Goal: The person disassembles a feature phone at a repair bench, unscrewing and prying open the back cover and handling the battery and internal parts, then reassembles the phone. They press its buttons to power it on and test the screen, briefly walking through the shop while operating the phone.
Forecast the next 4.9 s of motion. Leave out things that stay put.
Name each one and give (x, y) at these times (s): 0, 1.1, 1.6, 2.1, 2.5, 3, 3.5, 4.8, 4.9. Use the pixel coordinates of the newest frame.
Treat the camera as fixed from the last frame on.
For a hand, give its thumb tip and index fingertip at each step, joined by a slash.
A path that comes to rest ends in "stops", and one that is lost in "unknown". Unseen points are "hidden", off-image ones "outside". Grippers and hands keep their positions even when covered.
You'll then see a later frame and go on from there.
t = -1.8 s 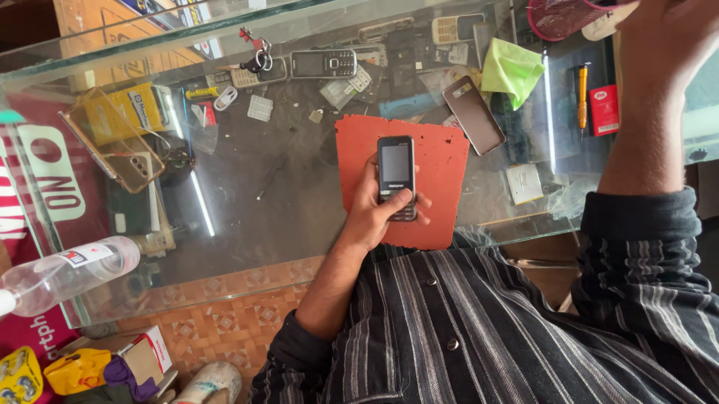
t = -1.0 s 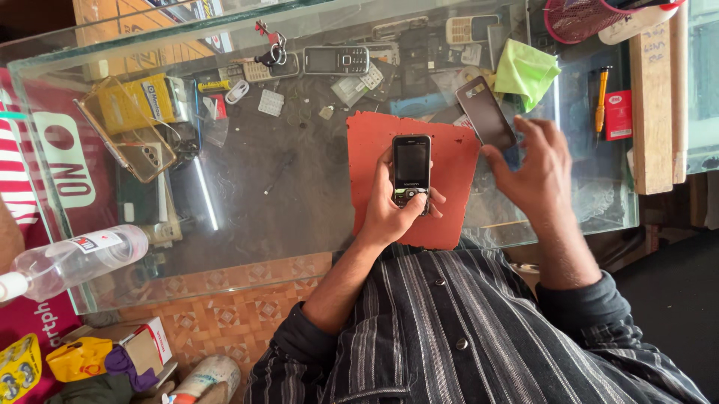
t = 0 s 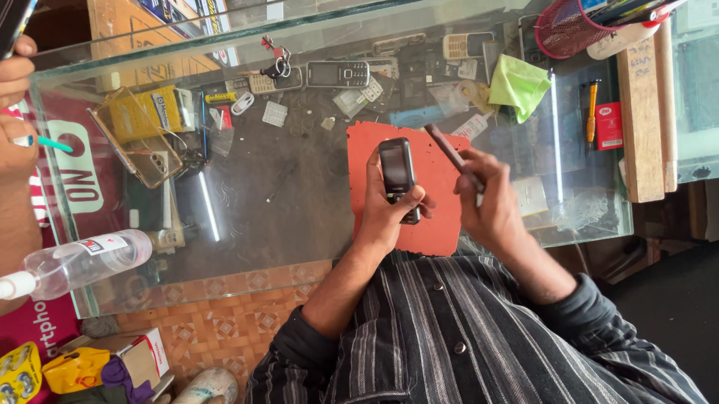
black feature phone: (398, 180) (435, 210) (395, 250) outside outside outside outside outside outside
dark phone back cover: (452, 156) (441, 210) (398, 248) outside outside outside hidden hidden hidden
left hand: (421, 189)/(392, 147) (435, 238)/(449, 229) (413, 277)/(417, 262) outside/(255, 396) outside/(126, 397) outside outside outside outside
right hand: (464, 178)/(474, 167) (446, 191)/(435, 188) (385, 251)/(372, 251) outside outside outside outside outside outside

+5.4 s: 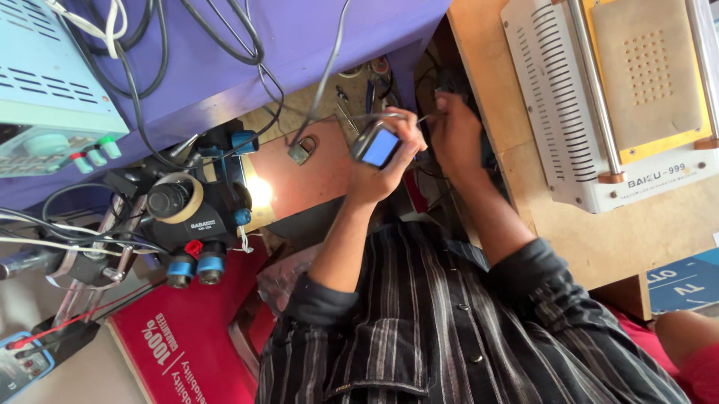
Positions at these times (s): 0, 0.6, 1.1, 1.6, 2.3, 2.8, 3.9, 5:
black feature phone: (379, 146) (300, 169) (349, 215) (421, 200) (415, 194) (416, 206) (467, 219) (475, 219)
black charging cable: (407, 119) (483, 168) (577, 193) (388, 136) (373, 127) (378, 121) stops
left hand: (419, 141)/(410, 135) (322, 147)/(309, 144) (311, 221)/(325, 174) (364, 196)/(420, 172) (356, 201)/(387, 156) (362, 226)/(363, 172) (426, 222)/(442, 172) (442, 228)/(453, 179)
right hand: (430, 100)/(432, 90) (673, 239)/(665, 221) (646, 190)/(654, 179) (470, 248)/(484, 234) (479, 231)/(476, 241) (479, 235)/(475, 246) (498, 228)/(480, 204) (499, 226)/(478, 198)

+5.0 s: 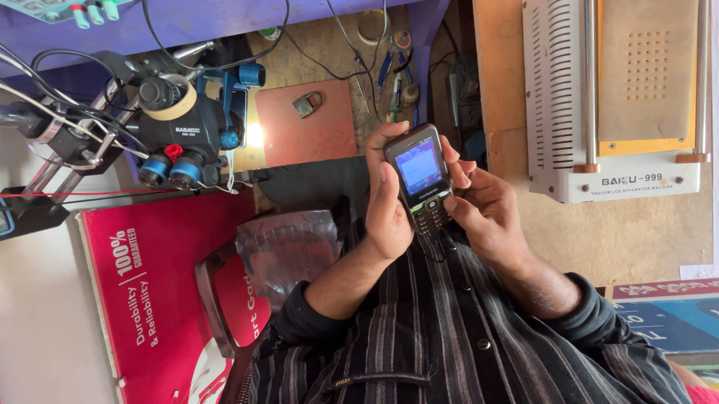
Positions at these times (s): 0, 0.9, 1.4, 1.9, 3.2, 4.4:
black feature phone: (424, 182) (429, 176) (437, 155) (436, 158) (441, 161) (433, 161)
left hand: (381, 169)/(406, 131) (389, 160)/(416, 120) (408, 147)/(456, 131) (407, 154)/(451, 163) (436, 170)/(461, 156) (400, 156)/(441, 160)
right hand: (451, 201)/(438, 172) (456, 200)/(443, 175) (472, 164)/(471, 149) (456, 131)/(439, 136) (454, 124)/(446, 138) (453, 130)/(454, 135)

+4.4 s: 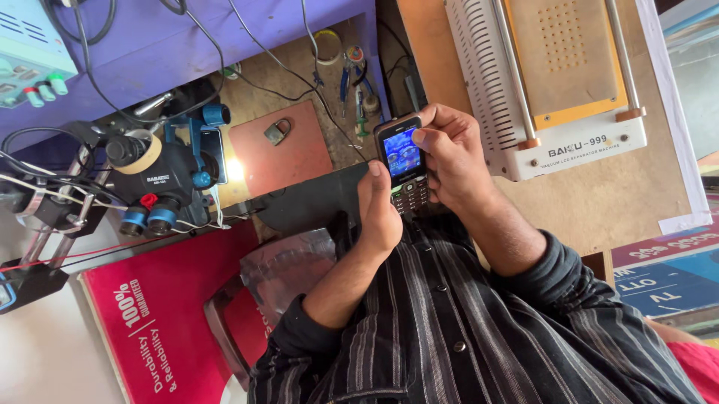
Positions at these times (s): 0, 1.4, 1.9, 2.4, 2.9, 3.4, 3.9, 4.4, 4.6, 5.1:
black feature phone: (404, 164) (433, 159) (424, 159) (415, 162) (424, 153) (430, 154) (429, 134) (408, 142) (411, 135) (417, 130)
left hand: (372, 165)/(414, 161) (421, 187)/(436, 169) (408, 176)/(435, 162) (397, 179)/(430, 160) (415, 185)/(437, 160) (427, 191)/(447, 166) (415, 157)/(431, 133) (431, 166)/(424, 136) (433, 163)/(427, 134) (436, 157)/(431, 133)
right hand: (417, 131)/(419, 135) (455, 124)/(440, 132) (443, 123)/(439, 131) (434, 130)/(427, 135) (444, 116)/(435, 124) (444, 119)/(425, 127) (449, 106)/(440, 105) (434, 117)/(430, 114) (435, 114)/(429, 113) (446, 110)/(439, 110)

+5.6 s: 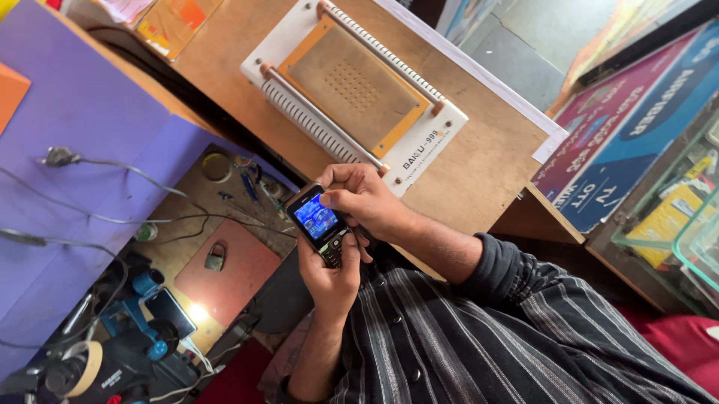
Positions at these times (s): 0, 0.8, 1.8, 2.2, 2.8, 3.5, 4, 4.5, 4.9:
black feature phone: (320, 226) (316, 221) (321, 212) (323, 212) stops
left hand: (352, 233)/(331, 213) (348, 227)/(332, 214) (351, 222)/(335, 204) (352, 220)/(336, 200) (351, 215)/(338, 199) (352, 214)/(340, 199) (353, 215)/(341, 201) stops
right hand: (323, 197)/(320, 199) (320, 193)/(322, 193) (327, 187)/(322, 188) (331, 186)/(325, 185) (332, 183)/(329, 183) stops

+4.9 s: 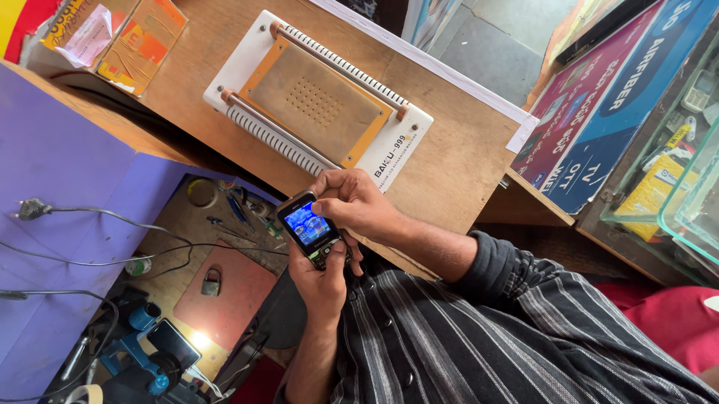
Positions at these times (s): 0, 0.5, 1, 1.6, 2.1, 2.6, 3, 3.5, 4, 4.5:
black feature phone: (311, 231) (313, 229) (319, 225) (336, 223) (339, 222) (326, 217) (272, 226) (257, 234) (245, 250) (411, 342)
black charging cable: (220, 246) (220, 246) (220, 246) (220, 246) (220, 246) (220, 246) (198, 228) (169, 251) (190, 294) (190, 294)
left hand: (340, 240)/(324, 220) (340, 238)/(327, 220) (347, 236)/(335, 219) (362, 238)/(343, 214) (361, 234)/(345, 211) (325, 224)/(319, 201) (282, 226)/(270, 203) (253, 235)/(255, 214) (253, 261)/(251, 232) (422, 353)/(413, 327)
right hand: (321, 207)/(314, 207) (322, 204)/(316, 204) (327, 199)/(323, 197) (342, 192)/(340, 192) (345, 191)/(342, 192) (342, 196)/(327, 185) (326, 242)/(322, 224) (323, 241)/(324, 229) (350, 305)/(345, 285) (525, 371)/(520, 357)

